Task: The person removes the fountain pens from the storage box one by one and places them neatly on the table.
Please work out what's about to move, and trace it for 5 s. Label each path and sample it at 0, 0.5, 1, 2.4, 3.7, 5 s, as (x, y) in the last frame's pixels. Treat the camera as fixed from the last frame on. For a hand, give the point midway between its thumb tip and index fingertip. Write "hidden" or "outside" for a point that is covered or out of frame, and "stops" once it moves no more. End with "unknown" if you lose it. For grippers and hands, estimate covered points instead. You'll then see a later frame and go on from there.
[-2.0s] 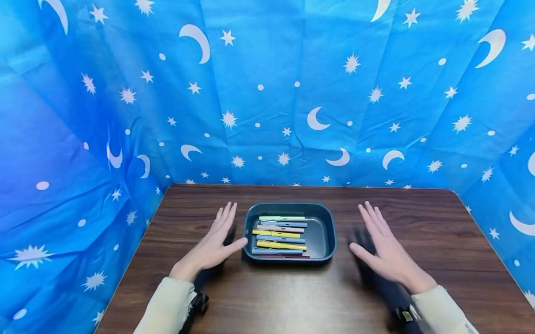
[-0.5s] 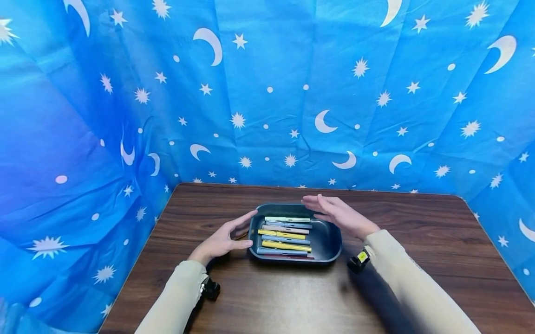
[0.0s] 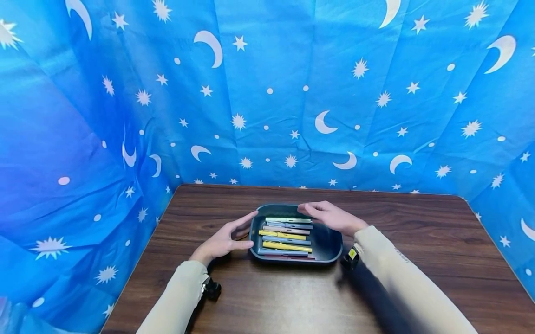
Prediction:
pale green fountain pen: (288, 220) (288, 220) (288, 220) (288, 221) (293, 224) (302, 217)
right hand: (289, 206) (286, 210) (284, 214) (285, 218) (289, 220) (303, 215)

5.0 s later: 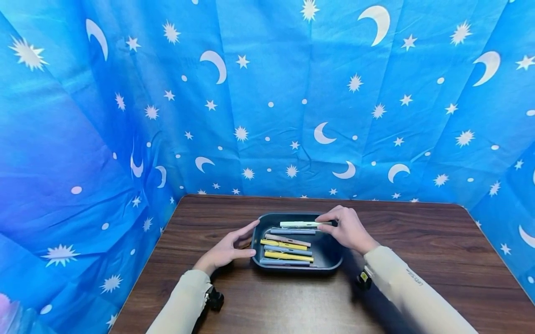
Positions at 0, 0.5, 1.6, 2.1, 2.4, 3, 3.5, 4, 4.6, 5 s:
pale green fountain pen: (303, 225) (318, 222) (364, 222) (367, 226) (366, 227) (367, 227) (368, 226) (371, 224) (366, 229) (366, 229)
right hand: (304, 222) (319, 220) (362, 222) stops

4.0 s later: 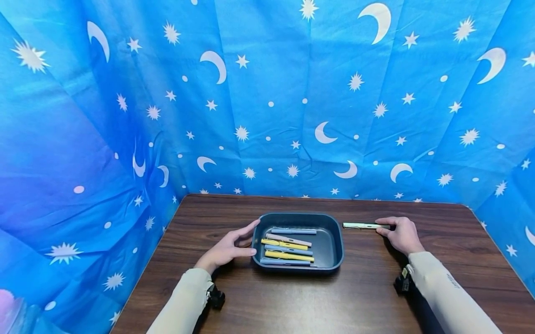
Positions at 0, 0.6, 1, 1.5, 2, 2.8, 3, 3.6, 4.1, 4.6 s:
pale green fountain pen: (365, 225) (357, 234) stops
right hand: (362, 224) (367, 218) (357, 214) (338, 211) (316, 211) (295, 221) (292, 225) (290, 228) stops

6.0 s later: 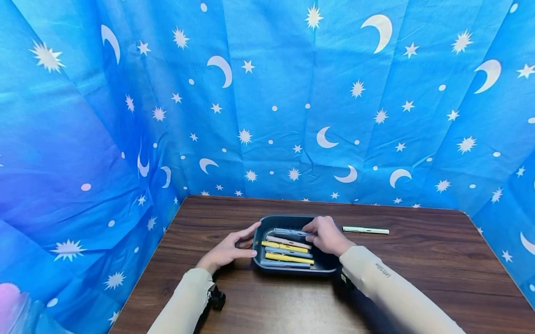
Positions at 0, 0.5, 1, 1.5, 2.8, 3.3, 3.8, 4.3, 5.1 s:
blue-gray fountain pen: (296, 233) (297, 233) (306, 231) (316, 231) (361, 230) (371, 232) (373, 238) (370, 241) (369, 240)
right hand: (291, 231) (292, 231) (302, 230) (312, 230) (355, 229) (368, 232) (367, 236) (364, 238) (363, 239)

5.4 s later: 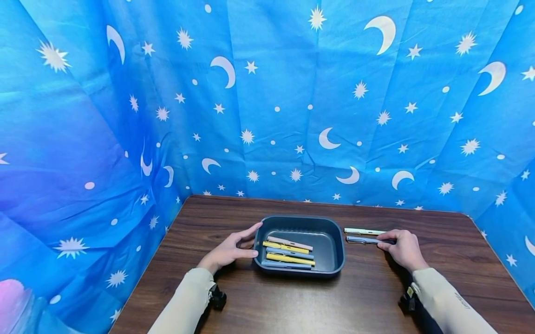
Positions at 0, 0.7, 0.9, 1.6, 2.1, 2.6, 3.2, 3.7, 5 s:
right hand: (364, 239) (364, 239) (364, 239) (364, 239) (365, 238) (360, 233) (340, 227) (323, 226) (294, 230)

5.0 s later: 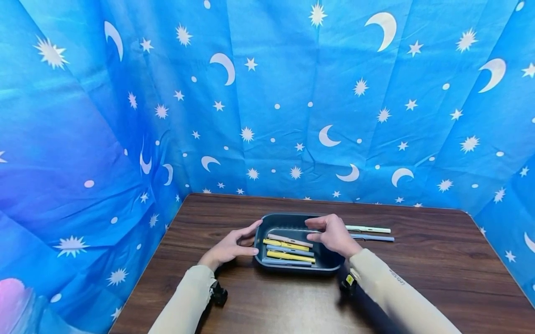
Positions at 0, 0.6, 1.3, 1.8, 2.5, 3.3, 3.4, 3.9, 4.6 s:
pale pink fountain pen: (290, 240) (290, 240) (290, 240) (290, 240) (292, 238) (296, 235) (297, 234) (298, 232) (309, 231)
right hand: (294, 227) (289, 235) (290, 238) (290, 238) (290, 238) (292, 233) (292, 232) (295, 230) (307, 228)

